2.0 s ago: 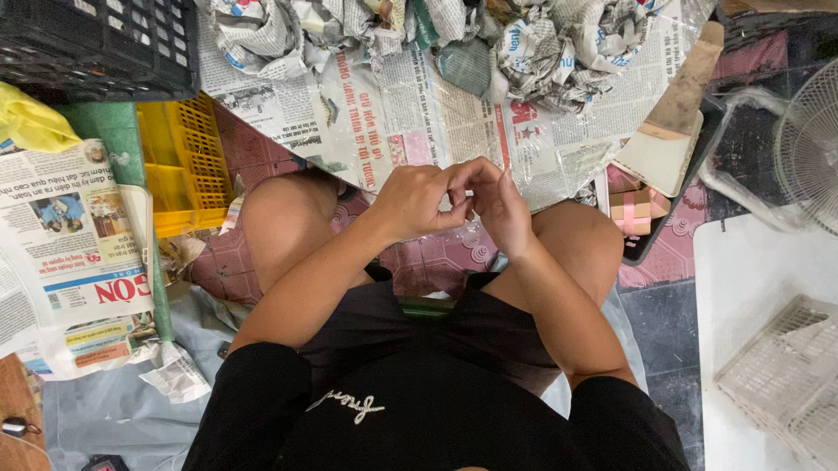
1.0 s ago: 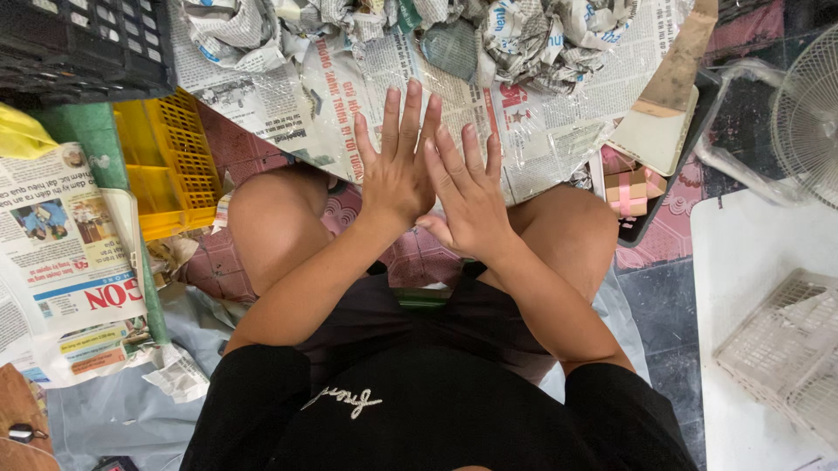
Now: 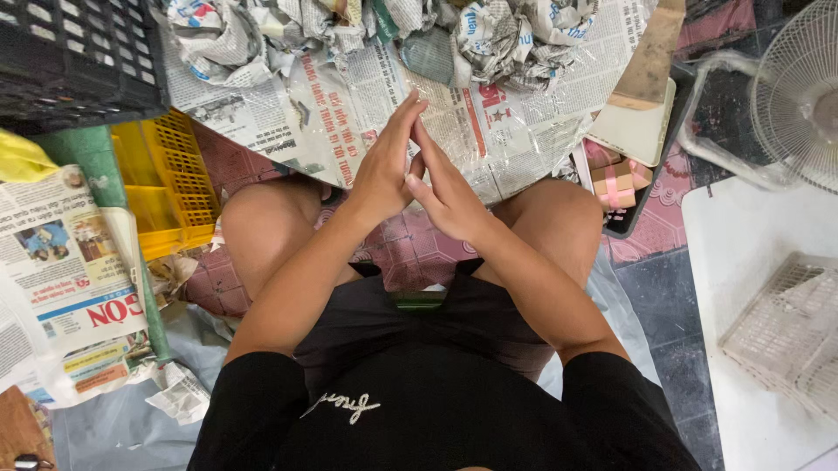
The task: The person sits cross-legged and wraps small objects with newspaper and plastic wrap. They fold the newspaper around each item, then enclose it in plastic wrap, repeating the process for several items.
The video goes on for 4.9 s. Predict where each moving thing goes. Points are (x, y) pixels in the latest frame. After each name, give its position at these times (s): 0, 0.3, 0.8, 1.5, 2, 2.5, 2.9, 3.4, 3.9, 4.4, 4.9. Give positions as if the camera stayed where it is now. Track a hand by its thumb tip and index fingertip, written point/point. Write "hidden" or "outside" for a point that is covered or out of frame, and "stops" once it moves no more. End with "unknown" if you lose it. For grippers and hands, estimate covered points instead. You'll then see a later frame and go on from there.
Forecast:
newspaper sheet with blue headline: (484, 37) (484, 37) (484, 37) (499, 40) (490, 37) (423, 59) (378, 106) (387, 130) (401, 132) (401, 143) (410, 143)
left hand: (420, 158)/(423, 101) (419, 165)/(418, 106) (394, 112)/(405, 67) (434, 195)/(448, 167) (434, 188)/(452, 163) (395, 105)/(372, 48) (329, 107)/(378, 96) (341, 101)/(403, 109) (365, 106)/(414, 112) (365, 97)/(424, 108) (378, 102)/(425, 113)
right hand: (410, 179)/(422, 121) (409, 166)/(415, 120) (411, 128)/(400, 74) (481, 72)/(491, 41) (483, 62)/(484, 44) (431, 107)/(422, 84) (387, 164)/(391, 139) (386, 152)/(394, 110) (411, 138)/(418, 126) (451, 141)/(415, 127) (408, 150)/(411, 106)

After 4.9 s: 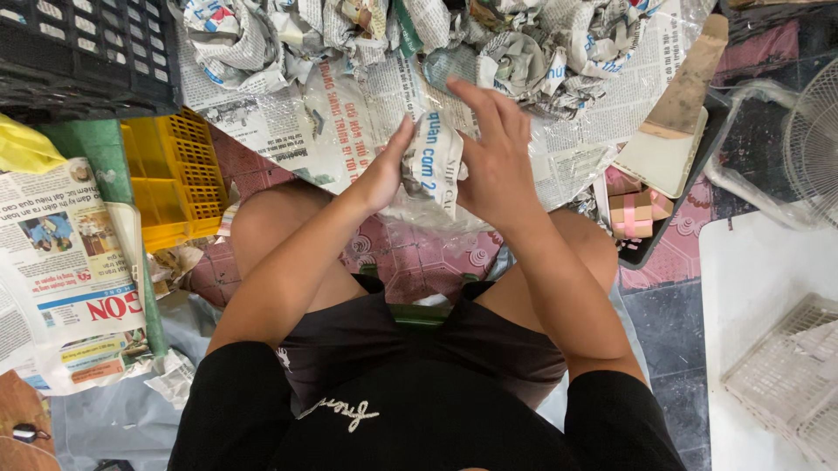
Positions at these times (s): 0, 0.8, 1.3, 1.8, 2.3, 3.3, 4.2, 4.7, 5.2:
newspaper sheet with blue headline: (433, 160) (435, 118) (429, 108) (436, 103) (407, 142) (374, 118) (411, 156) (417, 151) (432, 170)
small red cup with white inside: hidden hidden (422, 111) (436, 125) (382, 103) (458, 94) hidden hidden hidden
left hand: (403, 117)/(450, 129) (379, 108)/(435, 121) (380, 112)/(429, 105) (389, 110)/(441, 118) (336, 99)/(389, 85) (306, 67)/(315, 46) (355, 100)/(403, 91) (365, 104)/(416, 109) (397, 116)/(441, 137)
right hand: (432, 170)/(439, 127) (509, 136)/(498, 124) (479, 148)/(486, 128) (449, 136)/(458, 116) (458, 181)/(466, 171) (476, 127)/(485, 114) (436, 172)/(432, 152) (473, 159)/(457, 128) (455, 158)/(455, 114)

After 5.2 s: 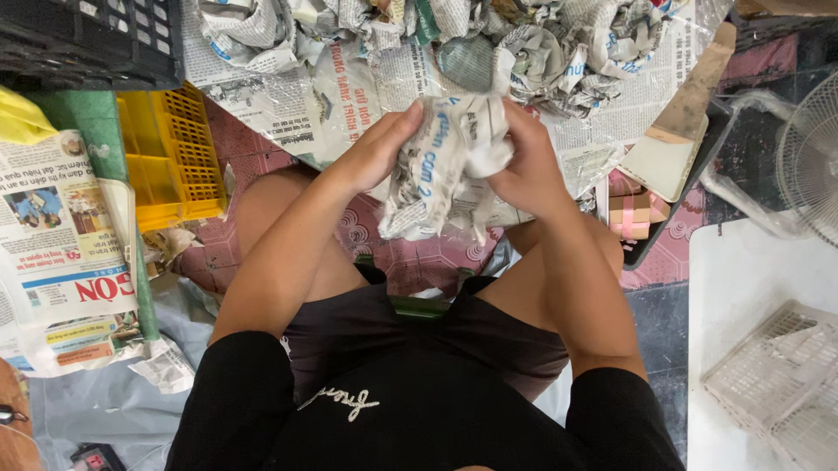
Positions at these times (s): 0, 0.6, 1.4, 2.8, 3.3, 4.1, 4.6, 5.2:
newspaper sheet with blue headline: (443, 164) (477, 122) (502, 120) (369, 82) (345, 81) (432, 144) (448, 143) (445, 152)
left hand: (412, 106)/(451, 131) (434, 121)/(428, 96) (423, 130)/(424, 119) (320, 63)/(310, 46) (319, 75)/(271, 37) (396, 109)/(391, 74) (357, 89)/(356, 76) (324, 132)/(369, 129)
right hand: (468, 153)/(472, 108) (539, 83)/(541, 68) (581, 77)/(587, 56) (461, 129)/(474, 96) (475, 126)/(511, 80) (495, 121)/(496, 101) (527, 97)/(546, 84) (546, 104)/(545, 117)

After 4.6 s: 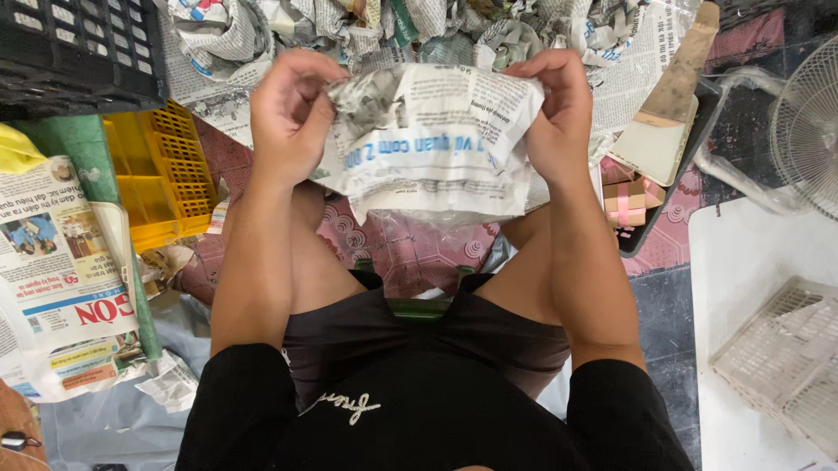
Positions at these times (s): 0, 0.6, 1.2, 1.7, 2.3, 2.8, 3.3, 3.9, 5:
newspaper sheet with blue headline: (429, 141) (427, 151) (435, 157) (428, 183) (441, 160) (466, 158) (423, 215) (469, 178) (439, 138)
left hand: (334, 93)/(330, 80) (305, 138)/(348, 133) (342, 150)/(362, 152) (428, 169)/(422, 143) (408, 126)/(398, 130) (390, 124)/(396, 117) (428, 148)/(427, 156) (428, 149)/(424, 148) (418, 144)/(416, 131)
right hand: (507, 90)/(525, 75) (528, 95)/(527, 109) (495, 108)/(523, 59) (434, 171)/(453, 98) (497, 96)/(500, 102) (531, 83)/(529, 87) (445, 142)/(443, 119) (511, 87)/(502, 84) (487, 109)/(495, 77)

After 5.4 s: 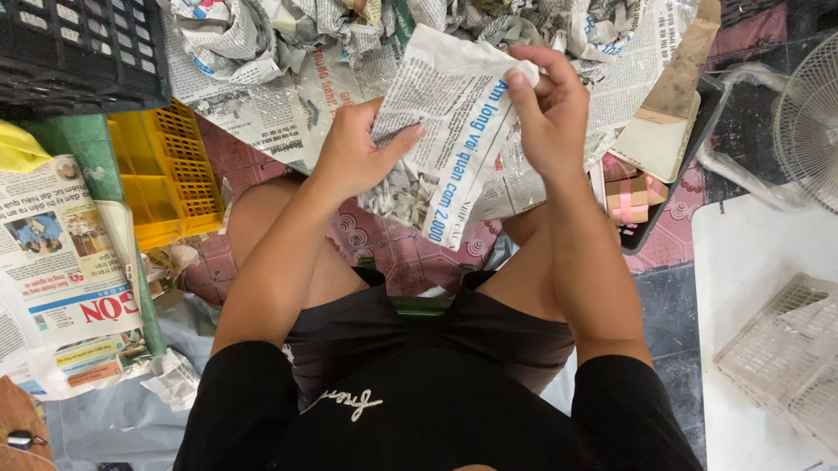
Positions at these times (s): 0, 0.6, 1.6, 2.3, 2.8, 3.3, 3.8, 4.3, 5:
newspaper sheet with blue headline: (448, 133) (431, 117) (443, 150) (421, 140) (431, 122) (435, 122) (438, 129) (433, 149) (442, 145)
left hand: (420, 132)/(415, 119) (398, 114)/(398, 108) (367, 106)/(384, 106) (394, 110)/(390, 94) (404, 121)/(406, 107) (389, 122)/(400, 97) (372, 117)/(390, 126) (428, 159)/(434, 132) (431, 155)/(424, 151)
right hand: (508, 76)/(520, 44) (462, 118)/(459, 107) (515, 123)/(491, 118) (463, 121)/(463, 108) (456, 122)/(466, 87) (476, 114)/(477, 101) (498, 118)/(481, 125) (446, 152)/(440, 135) (465, 113)/(464, 111)

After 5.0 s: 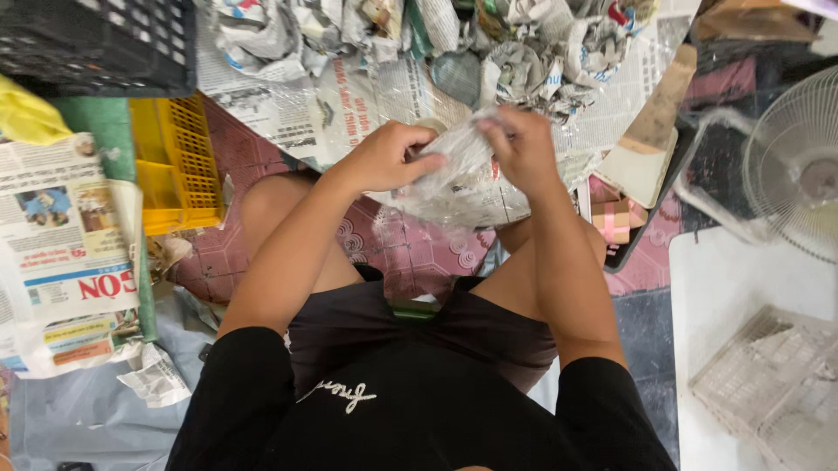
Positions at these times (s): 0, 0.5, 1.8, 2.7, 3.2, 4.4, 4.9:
newspaper sheet with blue headline: (456, 150) (420, 101) (418, 103) (468, 120) (466, 131) stops
green plastic stool: (414, 310) (419, 307) (423, 286) stops
left hand: (444, 159)/(436, 156) (413, 103)/(410, 70) (425, 122)/(429, 104) (457, 123)/(452, 110) (451, 126)/(459, 107) (457, 125)/(472, 104) (441, 124)/(464, 128)
right hand: (479, 121)/(478, 120) (397, 270)/(399, 265) (472, 152)/(463, 153) (475, 131)/(479, 121) (481, 127)/(483, 113) (477, 130)/(483, 117) (475, 133)/(479, 118)

